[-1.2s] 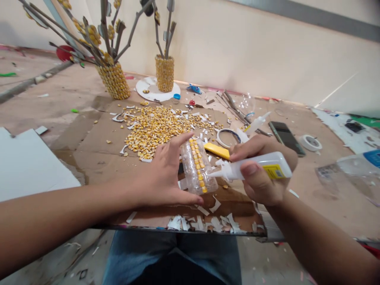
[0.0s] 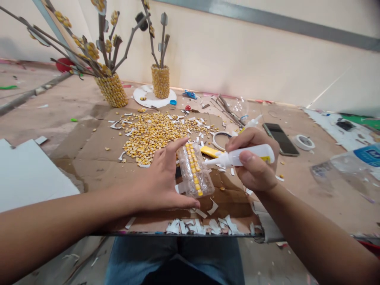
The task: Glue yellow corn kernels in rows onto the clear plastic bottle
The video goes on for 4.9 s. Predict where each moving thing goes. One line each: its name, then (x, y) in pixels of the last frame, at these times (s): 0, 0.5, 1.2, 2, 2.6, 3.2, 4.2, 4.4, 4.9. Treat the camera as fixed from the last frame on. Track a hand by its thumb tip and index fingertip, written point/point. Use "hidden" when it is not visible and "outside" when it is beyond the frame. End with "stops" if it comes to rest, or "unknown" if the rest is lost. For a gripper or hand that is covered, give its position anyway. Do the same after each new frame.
white glue bottle with yellow label: (245, 156) (236, 148) (222, 147) (229, 140) (229, 139) (228, 137) stops
right hand: (241, 154)/(233, 152) (230, 145)/(226, 146) (217, 149)/(216, 146) (222, 144)/(224, 141) (224, 140)/(226, 136) (228, 140)/(226, 132) (229, 142)/(223, 132) (225, 140)/(225, 132) (224, 138)/(224, 130)

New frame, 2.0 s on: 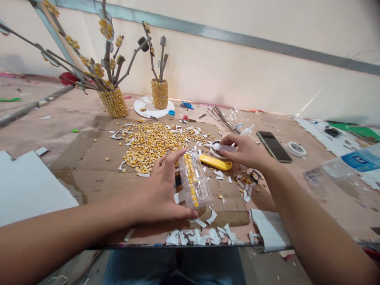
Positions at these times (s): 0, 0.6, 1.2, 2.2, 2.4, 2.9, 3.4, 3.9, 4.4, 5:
white glue bottle with yellow label: (226, 148) (226, 147) (225, 145) (223, 144) (223, 144) (224, 144) (234, 140) (229, 140) stops
yellow utility knife: (216, 162) (216, 162) (216, 162) (216, 162) (216, 162) (216, 162) (216, 162) (216, 162) (211, 159) (216, 151)
left hand: (193, 215)/(186, 151) (195, 217)/(187, 150) (194, 217)/(187, 150) (194, 216)/(186, 151) (196, 218)/(187, 151) (195, 220)/(187, 150) (194, 223)/(187, 149) (166, 145)/(168, 140) (166, 154)/(170, 158) (168, 155)/(177, 157)
right hand: (219, 152)/(222, 149) (221, 149)/(223, 144) (225, 148)/(223, 141) (226, 150)/(220, 140) (222, 148)/(221, 140) (221, 147)/(221, 138) (227, 134)/(228, 127) (228, 109)/(224, 112) (206, 161)/(205, 160) (214, 154)/(213, 152)

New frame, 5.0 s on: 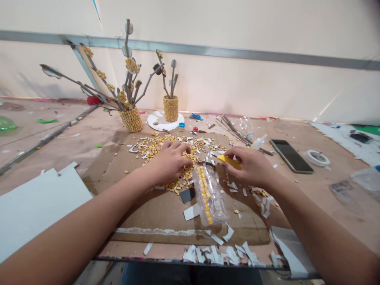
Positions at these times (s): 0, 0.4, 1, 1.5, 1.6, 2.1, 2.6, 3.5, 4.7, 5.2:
yellow utility knife: (230, 162) (232, 161) (232, 162) (232, 162) (232, 162) (238, 157) (235, 182) (227, 187) (256, 149) (243, 182)
yellow corn kernel: hidden hidden hidden hidden hidden (173, 159) (205, 174) (204, 185) (211, 180) (221, 183)
left hand: (182, 166)/(191, 168) (186, 168)/(189, 169) (181, 164)/(179, 170) (178, 166)/(179, 169) (180, 166)/(178, 170) (187, 157)/(187, 163) (206, 173)/(200, 180) (211, 184)/(201, 194) (212, 181)/(208, 187) (218, 187)/(213, 178)
right hand: (228, 165)/(227, 162) (230, 163)/(228, 160) (229, 165)/(226, 160) (229, 165)/(226, 161) (229, 165)/(226, 161) (238, 161)/(231, 157) (231, 196)/(229, 183) (219, 194)/(222, 185) (237, 154)/(237, 160) (223, 185)/(224, 189)

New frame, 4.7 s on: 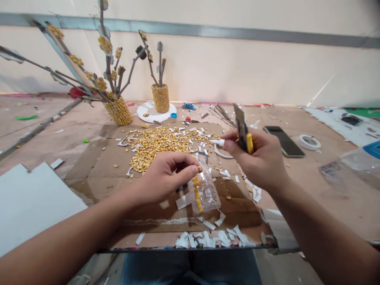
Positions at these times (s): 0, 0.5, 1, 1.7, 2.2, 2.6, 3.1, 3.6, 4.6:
yellow utility knife: (245, 135) (231, 169) (224, 173) (219, 171) (216, 167) (217, 168) (217, 168) (216, 159) (218, 153)
yellow corn kernel: (199, 169) (209, 171) hidden hidden hidden hidden hidden hidden hidden
left hand: (200, 170)/(197, 176) (205, 175)/(202, 167) (202, 217)/(196, 157) (206, 220)/(196, 149) (207, 219)/(188, 143) (208, 219)/(190, 144) (209, 219)/(192, 144) (203, 222)/(190, 136) (150, 148)/(157, 147)
right hand: (226, 141)/(226, 148) (211, 173)/(212, 177) (211, 187)/(221, 190) (208, 193)/(217, 188) (204, 196)/(214, 181) (205, 192)/(212, 181) (204, 187)/(211, 180) (205, 175)/(211, 173) (207, 162)/(213, 165)

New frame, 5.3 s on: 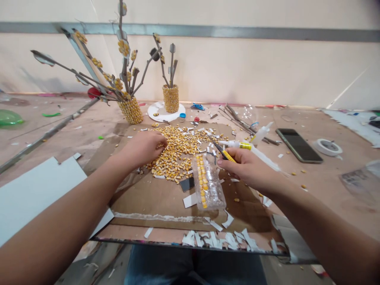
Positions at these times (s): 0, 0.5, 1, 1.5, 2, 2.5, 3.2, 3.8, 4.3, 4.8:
yellow utility knife: (226, 154) (227, 153) (225, 163) (219, 169) (224, 161) (230, 178) (230, 180) (230, 183) (228, 178) (227, 175)
yellow corn kernel: hidden hidden (191, 153) (197, 161) (195, 167) (208, 169) hidden hidden hidden hidden
left hand: (163, 147)/(165, 149) (163, 140)/(165, 143) (199, 156)/(193, 152) (207, 165)/(198, 168) (204, 168)/(195, 174) (212, 170)/(205, 178) (206, 215)/(204, 155) (210, 212)/(211, 152) (207, 209)/(209, 151) (211, 209)/(207, 148)
right hand: (212, 162)/(220, 166) (213, 160)/(223, 165) (211, 166)/(221, 169) (207, 176)/(215, 173) (215, 160)/(224, 166) (219, 180)/(208, 172) (220, 191)/(230, 196) (218, 195)/(233, 199) (213, 192)/(224, 193) (214, 193)/(219, 184)

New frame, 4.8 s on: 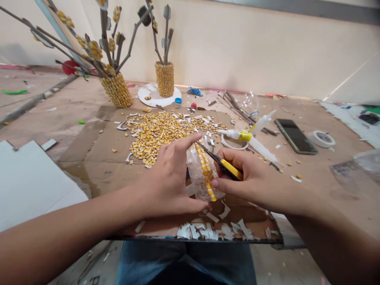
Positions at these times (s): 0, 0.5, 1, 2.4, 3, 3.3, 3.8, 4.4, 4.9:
yellow utility knife: (227, 166) (227, 155) (230, 144) (225, 159) (222, 163) (221, 165) (221, 169) (241, 148) (244, 175)
yellow corn kernel: hidden hidden hidden (186, 151) (190, 157) (192, 159) (194, 162) (196, 165) (212, 170)
left hand: (207, 202)/(207, 136) (203, 204)/(202, 134) (163, 138)/(162, 142) (194, 153)/(186, 154) (203, 159)/(191, 165) (204, 159)/(192, 165) (208, 168)/(188, 174) (206, 166)/(191, 172) (207, 169)/(198, 172)
right hand: (212, 186)/(218, 176) (211, 171)/(217, 167) (216, 157)/(222, 157) (214, 165)/(217, 159) (213, 173)/(215, 162) (213, 174)/(215, 165) (211, 188)/(215, 170) (218, 151)/(220, 149) (218, 174)/(217, 180)

